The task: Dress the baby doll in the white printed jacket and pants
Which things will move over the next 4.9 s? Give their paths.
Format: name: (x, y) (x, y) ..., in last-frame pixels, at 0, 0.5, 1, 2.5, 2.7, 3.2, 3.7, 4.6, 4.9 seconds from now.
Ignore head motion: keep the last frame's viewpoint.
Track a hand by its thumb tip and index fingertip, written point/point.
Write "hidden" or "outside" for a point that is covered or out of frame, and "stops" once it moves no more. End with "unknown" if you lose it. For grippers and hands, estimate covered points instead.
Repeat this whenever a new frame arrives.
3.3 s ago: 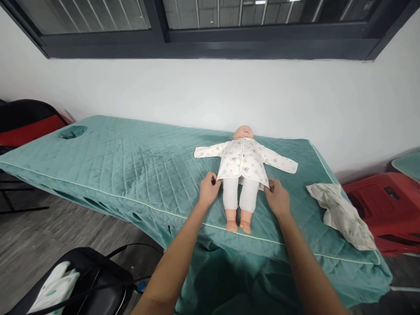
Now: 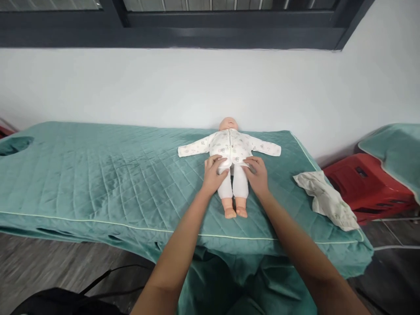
white printed baby pants: (327, 199) (327, 199) (321, 195) hidden hidden (252, 274) (232, 213) (237, 237) (228, 244)
left hand: (226, 170)/(227, 161) (197, 161)/(198, 163) unknown
right hand: (243, 167)/(243, 163) (271, 167)/(269, 172) (329, 218)/(325, 202) unknown

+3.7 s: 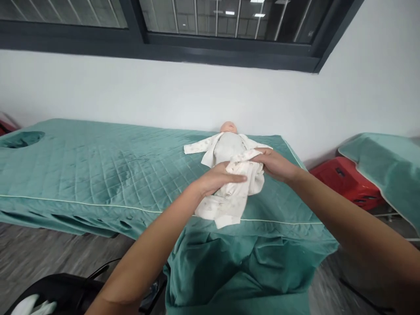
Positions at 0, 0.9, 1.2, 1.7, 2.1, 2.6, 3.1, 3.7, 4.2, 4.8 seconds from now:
white printed baby pants: (234, 189) (246, 210) (239, 217) (243, 211) (237, 212) (237, 201) (238, 170) (227, 171) stops
left hand: (248, 178)/(248, 170) (243, 204)/(247, 178) (250, 192)/(251, 175) (245, 188)/(245, 177) (240, 192)/(240, 190) (247, 184)/(249, 183) (245, 156)/(241, 158) (225, 163)/(224, 162) (225, 165)/(225, 167) (219, 161)/(216, 164)
right hand: (246, 159)/(245, 163) (262, 147)/(242, 154) (259, 195)/(241, 181) (258, 167)/(246, 168) (245, 202)/(240, 197) (250, 193)/(246, 185) (246, 167)/(244, 161) (233, 166)/(231, 158) (229, 156)/(232, 159) (227, 171)/(221, 163)

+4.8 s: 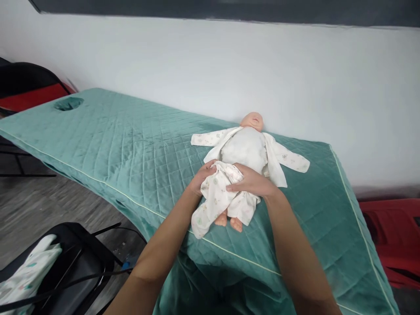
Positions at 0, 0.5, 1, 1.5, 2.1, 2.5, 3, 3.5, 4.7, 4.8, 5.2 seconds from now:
white printed baby pants: (223, 197) (229, 196) (223, 196) (229, 196) (235, 219) (233, 218) (232, 220) (230, 215) (231, 187) stops
left hand: (221, 170)/(219, 170) (230, 188)/(231, 180) (220, 168)/(226, 169) (231, 180)/(232, 177) (218, 218)/(223, 204) (217, 234)/(218, 219) (215, 227)/(216, 224) (216, 215)/(214, 213) (221, 161)/(222, 158) (222, 163)/(223, 160) (222, 150)/(226, 156)
right hand: (227, 187)/(224, 172) (237, 170)/(241, 168) (223, 188)/(221, 182) (229, 172)/(231, 169) (227, 188)/(227, 188) (229, 193)/(228, 192) (228, 196)/(230, 195) (229, 195)/(232, 194) (238, 170)/(234, 165) (237, 170)/(234, 166) (242, 168)/(242, 163)

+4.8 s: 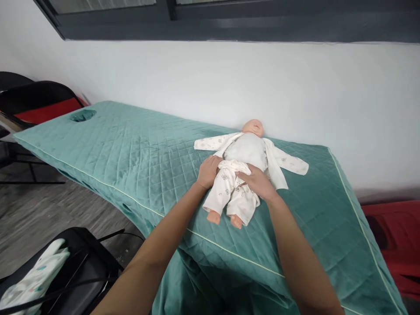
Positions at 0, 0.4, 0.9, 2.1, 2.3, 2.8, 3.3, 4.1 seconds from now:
white printed baby pants: (232, 189) (232, 190) (230, 187) (236, 181) (236, 183) (234, 184) (236, 187) (239, 185)
left hand: (223, 166)/(224, 163) (223, 153)/(227, 159) (239, 159)/(238, 160) (227, 145)/(224, 149) (226, 147)/(223, 151) (219, 163)/(221, 160) (220, 157)/(221, 157) (228, 162)/(235, 160)
right hand: (238, 172)/(235, 168) (242, 170)/(242, 166) (240, 174)/(239, 171) (266, 158)/(267, 164) (263, 159)/(266, 164) (257, 169)/(261, 169) (264, 168)/(266, 169) (259, 165)/(262, 163)

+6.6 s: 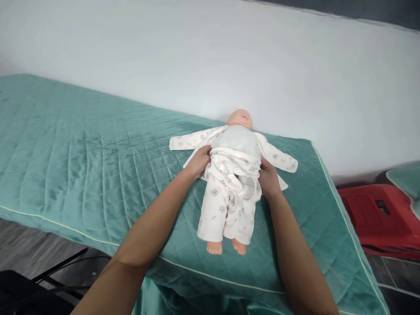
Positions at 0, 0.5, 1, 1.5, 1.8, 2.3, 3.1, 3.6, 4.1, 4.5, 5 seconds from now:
right hand: (252, 167)/(248, 160) (251, 169)/(248, 163) (253, 168)/(250, 166) (255, 167)/(260, 161) (255, 163)/(256, 162) (245, 169)/(251, 161) (245, 146)/(249, 153) stops

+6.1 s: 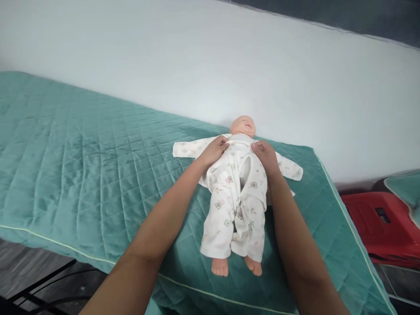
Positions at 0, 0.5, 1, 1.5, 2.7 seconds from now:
left hand: (228, 144)/(226, 146) (218, 155)/(220, 157) (221, 159)/(222, 159) (218, 158)/(215, 158) (228, 159)/(232, 158)
right hand: (252, 145)/(254, 150) (260, 163)/(262, 167) (261, 174)/(261, 171) (260, 169)/(263, 173) (260, 165)/(256, 159)

